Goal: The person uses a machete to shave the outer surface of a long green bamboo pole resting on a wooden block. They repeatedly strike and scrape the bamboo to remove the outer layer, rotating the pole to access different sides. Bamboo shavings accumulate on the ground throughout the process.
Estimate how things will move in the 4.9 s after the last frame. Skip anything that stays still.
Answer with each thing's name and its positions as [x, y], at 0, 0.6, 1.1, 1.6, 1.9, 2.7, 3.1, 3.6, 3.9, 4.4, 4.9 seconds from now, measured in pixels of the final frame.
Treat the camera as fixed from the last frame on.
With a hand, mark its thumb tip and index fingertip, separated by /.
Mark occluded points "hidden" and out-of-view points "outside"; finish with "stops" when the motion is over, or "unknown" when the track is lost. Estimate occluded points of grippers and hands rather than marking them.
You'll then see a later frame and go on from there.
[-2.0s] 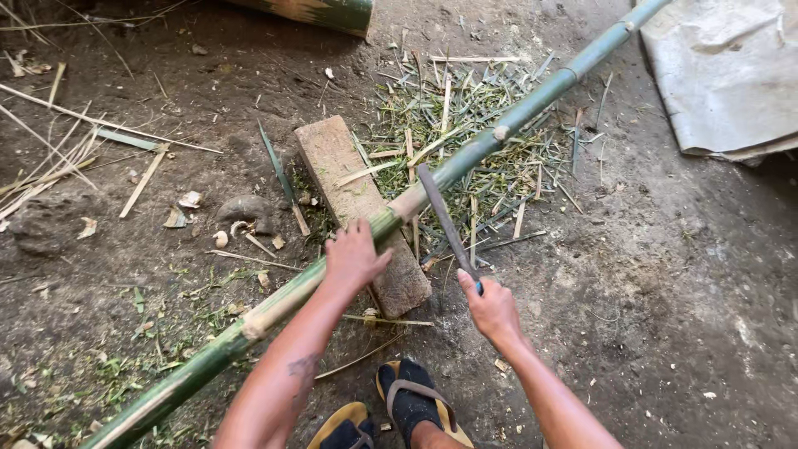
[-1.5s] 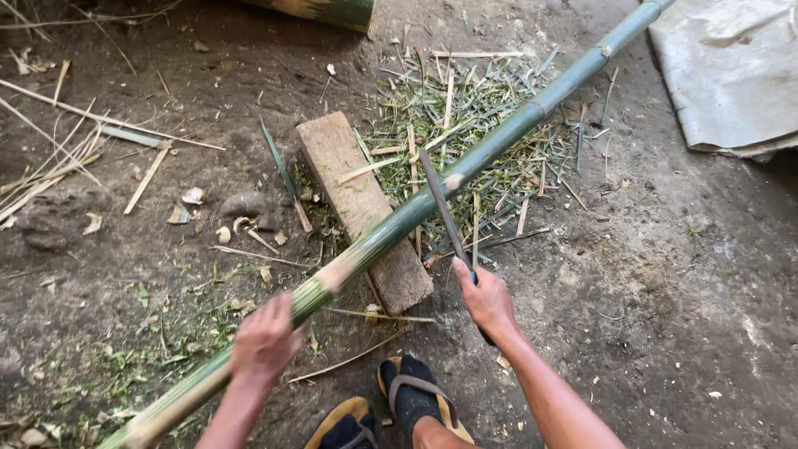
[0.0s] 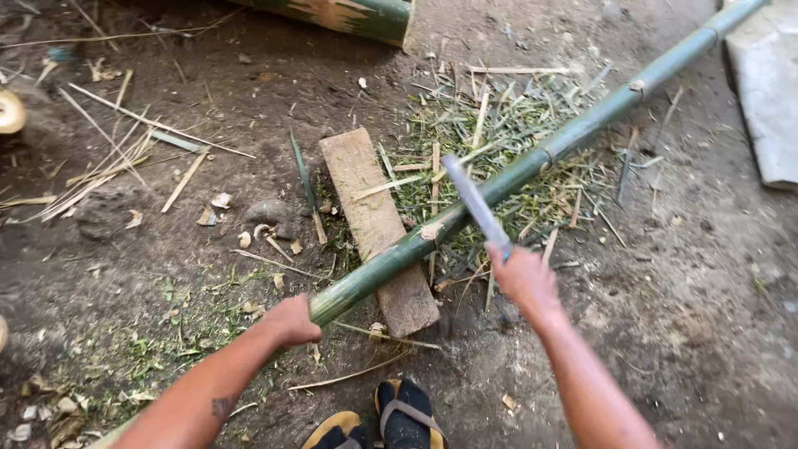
machete: [479, 210] [425, 241] [377, 266] [389, 274] [388, 282] [424, 256] [487, 210] [475, 216] [427, 240] [489, 222] [415, 247]
left hand: [318, 332]/[308, 310] [333, 317]/[318, 300] [335, 316]/[319, 298] [334, 313]/[312, 293] [332, 311]/[312, 288] [330, 317]/[313, 297] [330, 316]/[312, 297] [328, 316]/[310, 298] [334, 316]/[310, 297] stops
right hand: [491, 245]/[512, 261] [442, 278]/[462, 301] [397, 305]/[422, 315] [413, 324]/[439, 311] [421, 321]/[445, 327] [446, 292]/[466, 306] [496, 244]/[505, 272] [478, 258]/[495, 281] [438, 290]/[464, 300] [493, 263]/[504, 291] [432, 294]/[455, 305]

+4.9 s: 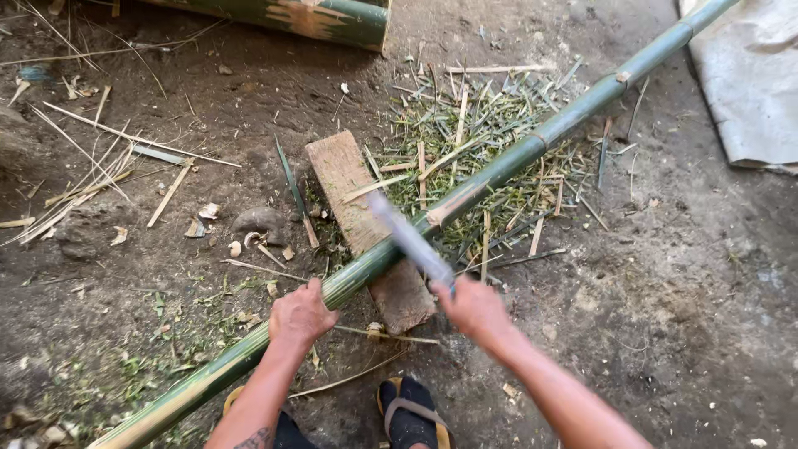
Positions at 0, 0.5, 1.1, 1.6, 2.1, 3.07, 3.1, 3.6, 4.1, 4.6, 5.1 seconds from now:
long green bamboo pole: [434, 218] [436, 222] [441, 228] [435, 231] [435, 236] [429, 225] [427, 230] stops
machete: [414, 244] [412, 258] [386, 292] [386, 289] [479, 228] [436, 232] [433, 234] [481, 208] [478, 211] [380, 270] [384, 270]
left hand: [337, 315]/[313, 299] [338, 317]/[315, 301] [334, 311]/[320, 294] [316, 311]/[316, 297] [335, 337]/[317, 332] [325, 330]/[313, 312] [327, 330]/[314, 312] [330, 329]/[318, 312] [336, 330]/[319, 313] stops
right hand: [435, 290]/[458, 300] [449, 288]/[473, 295] [425, 316]/[451, 320] [426, 321]/[449, 319] [489, 278]/[511, 280] [446, 285]/[471, 293] [450, 270]/[474, 279] [482, 234]/[501, 257] [489, 246]/[513, 257] [407, 334]/[423, 301] [408, 339]/[426, 313]

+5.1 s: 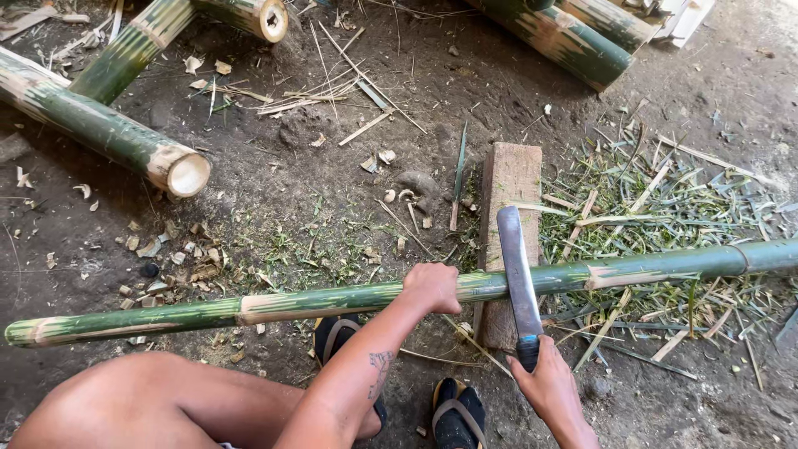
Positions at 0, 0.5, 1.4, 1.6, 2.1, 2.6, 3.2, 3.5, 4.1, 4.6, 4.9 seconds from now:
long green bamboo pole: [589, 274] [589, 276] [588, 276] [591, 277] [590, 284] [581, 283] [582, 275] [586, 272] [580, 260] [581, 260] [570, 260]
machete: [520, 284] [521, 283] [522, 277] [525, 278] [528, 280] [524, 274] [528, 278] [562, 266] [487, 281] [492, 281] [557, 256]
left hand: [451, 309]/[443, 294] [449, 306]/[443, 294] [450, 310]/[443, 296] [452, 311]/[447, 295] [453, 313]/[447, 298] [448, 315]/[443, 303] [446, 305]/[443, 283] [442, 295]/[444, 270] [437, 290]/[433, 274] [440, 292]/[434, 273] [447, 295]/[437, 274]
right hand: [511, 358]/[539, 346] [510, 356]/[541, 342] [513, 354]/[548, 327] [516, 357]/[547, 331] [517, 353]/[552, 323] [504, 339]/[537, 309] [535, 339]/[559, 314] [570, 319]/[594, 328] [528, 341]/[548, 320] [564, 346]/[552, 330] [591, 325]/[593, 314]

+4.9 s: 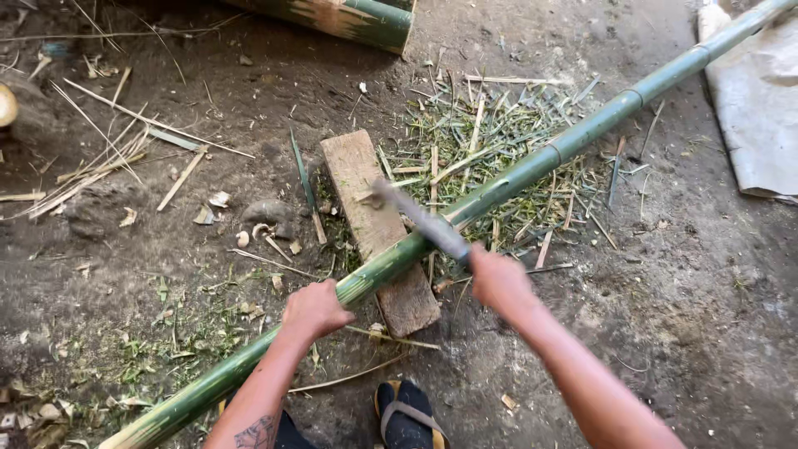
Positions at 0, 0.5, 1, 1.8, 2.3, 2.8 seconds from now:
long green bamboo pole: [441, 226] [455, 222] [455, 216] [455, 215] [464, 229] [471, 236]
machete: [430, 227] [408, 250] [407, 245] [447, 219] [531, 212] [480, 228]
left hand: [349, 316]/[331, 299] [352, 312]/[337, 296] [347, 313]/[338, 299] [350, 311]/[343, 299] [366, 323]/[347, 301] [359, 338]/[346, 321]
right hand: [482, 274]/[480, 263] [463, 301]/[460, 281] [470, 301]/[464, 277] [499, 268]/[498, 261] [540, 278]/[554, 263] [507, 295]/[516, 278]

